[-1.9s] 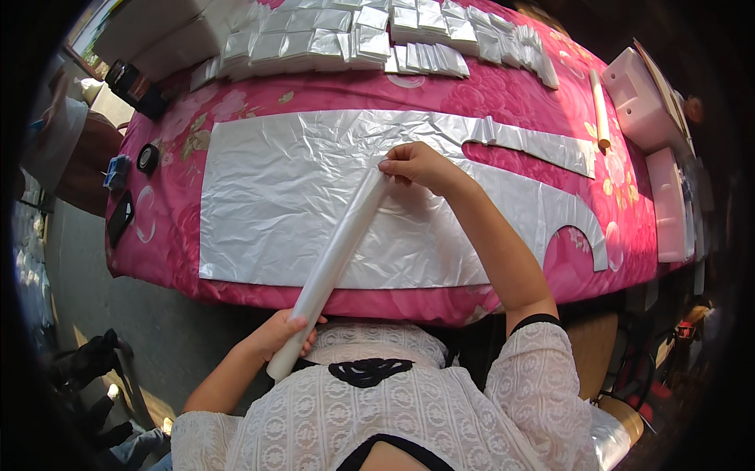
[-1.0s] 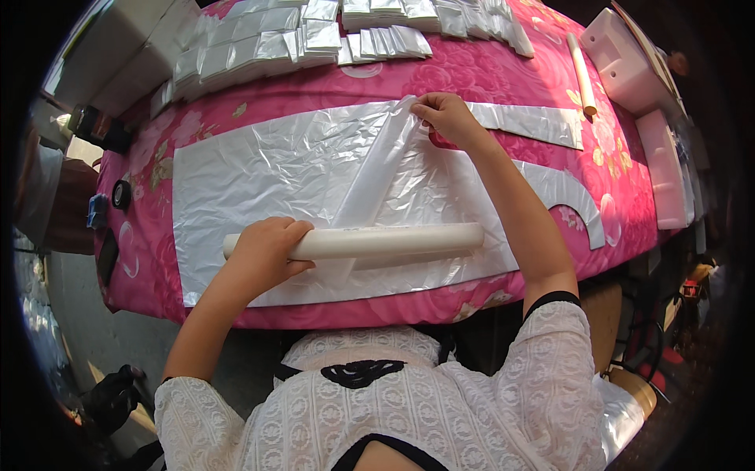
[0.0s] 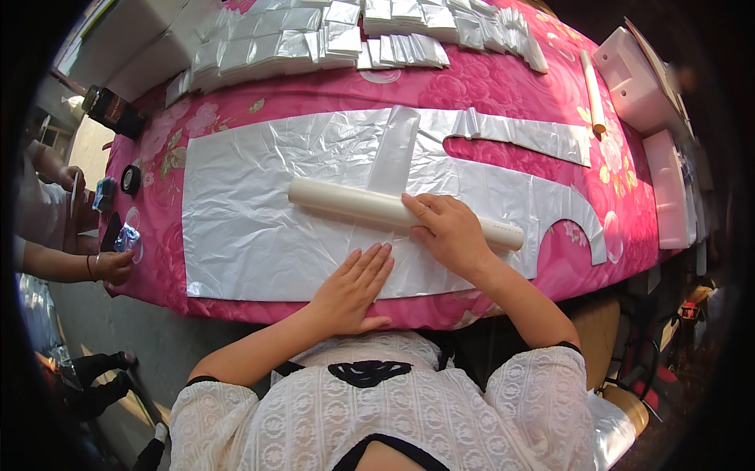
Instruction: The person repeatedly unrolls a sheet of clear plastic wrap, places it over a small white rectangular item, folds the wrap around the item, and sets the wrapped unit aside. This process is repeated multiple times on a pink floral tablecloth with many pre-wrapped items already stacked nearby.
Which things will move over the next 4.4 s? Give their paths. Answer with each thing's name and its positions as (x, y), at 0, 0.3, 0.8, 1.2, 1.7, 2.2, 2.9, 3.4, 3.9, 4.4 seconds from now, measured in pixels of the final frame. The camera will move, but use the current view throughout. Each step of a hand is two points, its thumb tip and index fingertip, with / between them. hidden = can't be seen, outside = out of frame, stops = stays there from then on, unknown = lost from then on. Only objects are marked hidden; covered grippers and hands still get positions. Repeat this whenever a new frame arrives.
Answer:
white plastic tube: (407, 212) (471, 154) (389, 180) (384, 131) stops
translucent plastic apron: (385, 186) (381, 205) (374, 215) (372, 222) (372, 230) (371, 225) (373, 191) (375, 190) (373, 237) (370, 210)
left hand: (391, 321)/(387, 259) (385, 319)/(386, 258) (395, 329)/(389, 276) (361, 321)/(367, 300) (363, 319)/(361, 285) (358, 254)/(362, 222) (379, 250)/(371, 203) (361, 218)/(370, 197) (353, 277)/(369, 245) (358, 222)/(331, 184)
right hand: (418, 226)/(410, 194) (471, 178)/(471, 146) (399, 187)/(382, 161) (398, 172)/(380, 149) (394, 254)/(371, 238) (393, 239)/(385, 229) (387, 215)/(398, 197) (400, 196)/(378, 183) (394, 253)/(380, 244) (384, 212)/(394, 227)

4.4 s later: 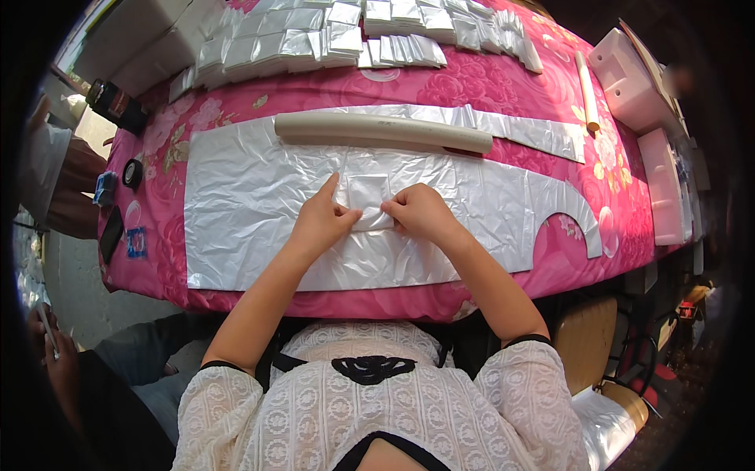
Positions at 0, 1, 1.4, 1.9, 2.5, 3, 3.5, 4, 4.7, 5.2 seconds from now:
white plastic tube: (385, 128) (385, 128) (385, 128) (385, 128) (385, 128) (385, 128) (422, 154) (407, 226) (414, 225) (406, 225)
translucent plastic apron: (369, 203) (379, 205) (371, 202) (408, 115) (437, 51) (444, 55) stops
translucent plastic apron: hidden hidden hidden (374, 198) (374, 198) (374, 198) (374, 198) (374, 198) (436, 205) (373, 217)
left hand: (358, 215)/(332, 178) (401, 244)/(369, 174) (346, 256)/(346, 232) (313, 329)/(312, 328) (328, 298)/(329, 270) (326, 296)/(326, 270) (380, 253)/(377, 211) (421, 251)/(411, 194) (437, 242)/(417, 193) (324, 246)/(321, 233)
right hand: (383, 205)/(393, 220) (395, 225)/(405, 216) (347, 210)/(342, 172) (309, 320)/(301, 301) (446, 48)/(446, 51) (436, 63)/(441, 62) (476, 211)/(470, 175) (504, 215)/(507, 190) (493, 209)/(497, 207) (366, 287)/(360, 255)

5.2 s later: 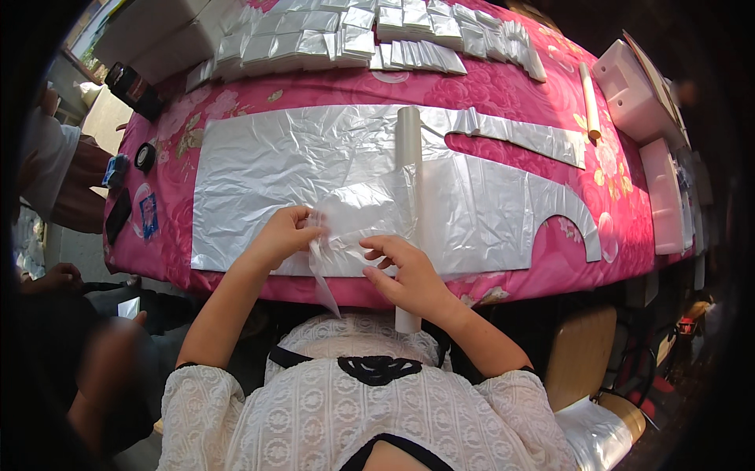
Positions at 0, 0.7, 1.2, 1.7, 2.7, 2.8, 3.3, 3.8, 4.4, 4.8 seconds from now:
white plastic tube: (408, 215) (408, 215) (408, 215) (408, 215) (429, 219) (430, 220) (428, 219) (430, 223) (430, 223) (428, 209)
translucent plastic apron: (377, 212) (410, 223) (415, 228) (430, 222) (365, 205) (368, 206) (373, 202) (372, 199) (352, 178) (321, 188)
left hand: (328, 233)/(326, 223) (353, 216)/(355, 220) (404, 244)/(401, 243) (352, 210)/(346, 217) (215, 203)/(216, 193) (256, 189)/(264, 173) (408, 234)/(407, 193) (405, 235)/(405, 195) (415, 235)/(410, 195) (413, 230)/(410, 194)
right hand: (367, 272)/(363, 242) (492, 218)/(492, 218) (415, 267)/(420, 240) (548, 211)/(545, 207) (419, 307)/(435, 304) (421, 309)/(436, 305) (419, 312)/(439, 313) (454, 111)/(442, 111) (339, 57)/(329, 50) (209, 230)/(212, 176)

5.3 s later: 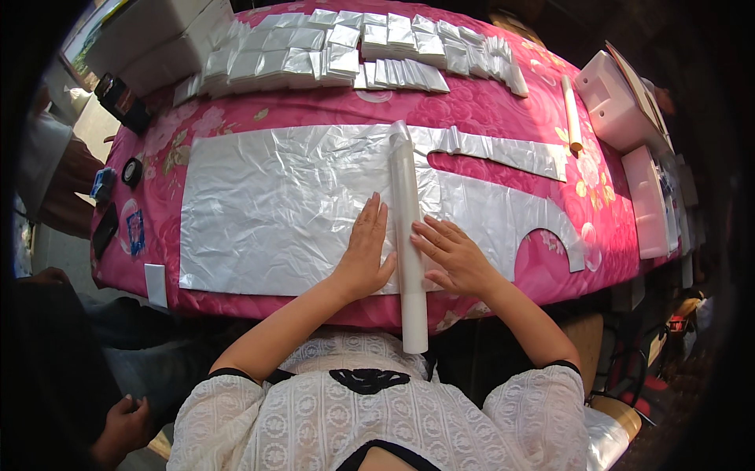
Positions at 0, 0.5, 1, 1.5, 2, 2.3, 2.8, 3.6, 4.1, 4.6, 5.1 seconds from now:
white plastic tube: (408, 238) (251, 246) (192, 241) (300, 184) (367, 215) (342, 241) (313, 272) (300, 325) (358, 226) (358, 234) (436, 192)
translucent plastic apron: (307, 214) (251, 211) (197, 215) (311, 136) (380, 176) (355, 213) (326, 250) (400, 185) (367, 204) (366, 208) (357, 222)
left hand: (389, 250)/(384, 204) (192, 281)/(192, 252) (227, 320)/(193, 298) (315, 289)/(312, 260) (354, 300)/(367, 284) (314, 271)/(338, 292) (274, 322)/(304, 340) (249, 371)/(262, 359) (348, 299)/(358, 253) (370, 332)/(371, 277) (358, 328)/(368, 276)
right hand: (423, 277)/(414, 236) (257, 257)/(239, 241) (175, 245)/(163, 212) (287, 129)/(297, 128) (359, 177)/(364, 172) (351, 170)/(361, 167) (370, 164)/(368, 168) (453, 122)/(452, 126) (390, 137)/(393, 141) (377, 248)/(366, 217) (462, 220)/(457, 189)

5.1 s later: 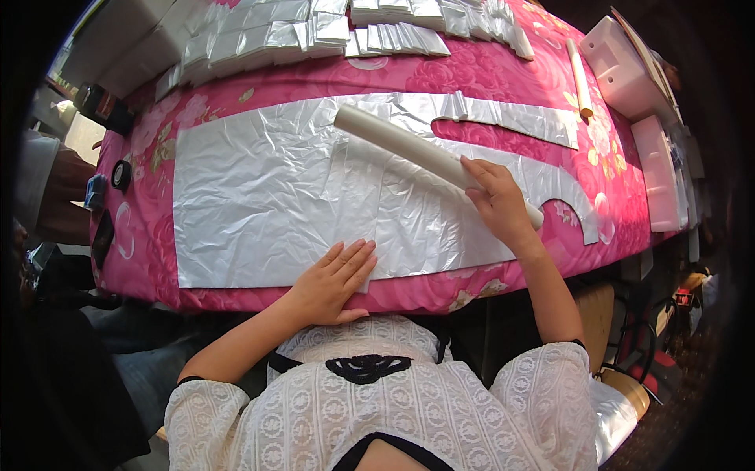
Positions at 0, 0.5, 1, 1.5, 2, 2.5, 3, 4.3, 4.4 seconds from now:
white plastic tube: (442, 164) (341, 130) (342, 124) stops
translucent plastic apron: (359, 200) (356, 212) (358, 220) (357, 225) (360, 187) (357, 184) (358, 236) (359, 210) (360, 211)
left hand: (366, 313)/(374, 258) (369, 306)/(384, 281) (344, 314)/(349, 301) (340, 274)/(347, 235) (361, 246)/(354, 198) (351, 231)/(353, 191) (336, 267)/(350, 244) (385, 242)/(343, 178) (384, 241)/(343, 178)
right hand: (472, 193)/(465, 159) (368, 134)/(347, 115) (381, 257)/(351, 241) (380, 252)/(359, 237) (372, 204)/(377, 214) (377, 214)/(361, 186) (382, 254)/(363, 245) (369, 224)/(383, 218) (373, 227)/(386, 219)

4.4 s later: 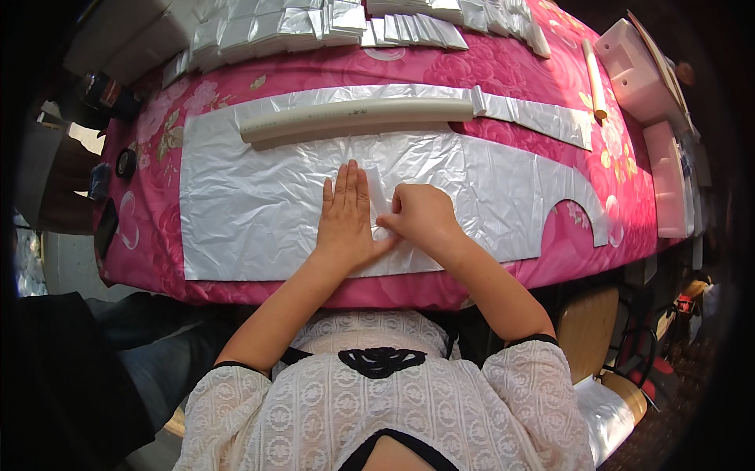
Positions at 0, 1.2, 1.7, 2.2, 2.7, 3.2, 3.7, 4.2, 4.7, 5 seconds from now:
white plastic tube: (356, 114) (356, 114) (356, 114) (388, 193) (426, 204) (431, 201) (426, 204) (436, 207) stops
translucent plastic apron: (374, 203) (450, 34) (460, 36) stops
translucent plastic apron: hidden (411, 176) (411, 176) (411, 176) (443, 190) (489, 216) (370, 199) (378, 200) (386, 190) (384, 183)
left hand: (397, 234)/(358, 169) (331, 272)/(330, 243) (331, 261)/(331, 231) (407, 247)/(392, 181) (448, 258)/(447, 208) (424, 226)/(421, 220) (242, 207)/(246, 200) (267, 178)/(277, 151) (414, 220)/(412, 176) (415, 221)/(412, 177)
right hand: (386, 219)/(400, 211) (460, 42)/(457, 42) (434, 72)/(438, 58) (423, 258)/(423, 227) (583, 200)/(587, 190) (418, 284)/(418, 258) (426, 302)/(443, 304) (434, 303)/(443, 306) (432, 285)/(449, 291) (448, 105)/(440, 126)

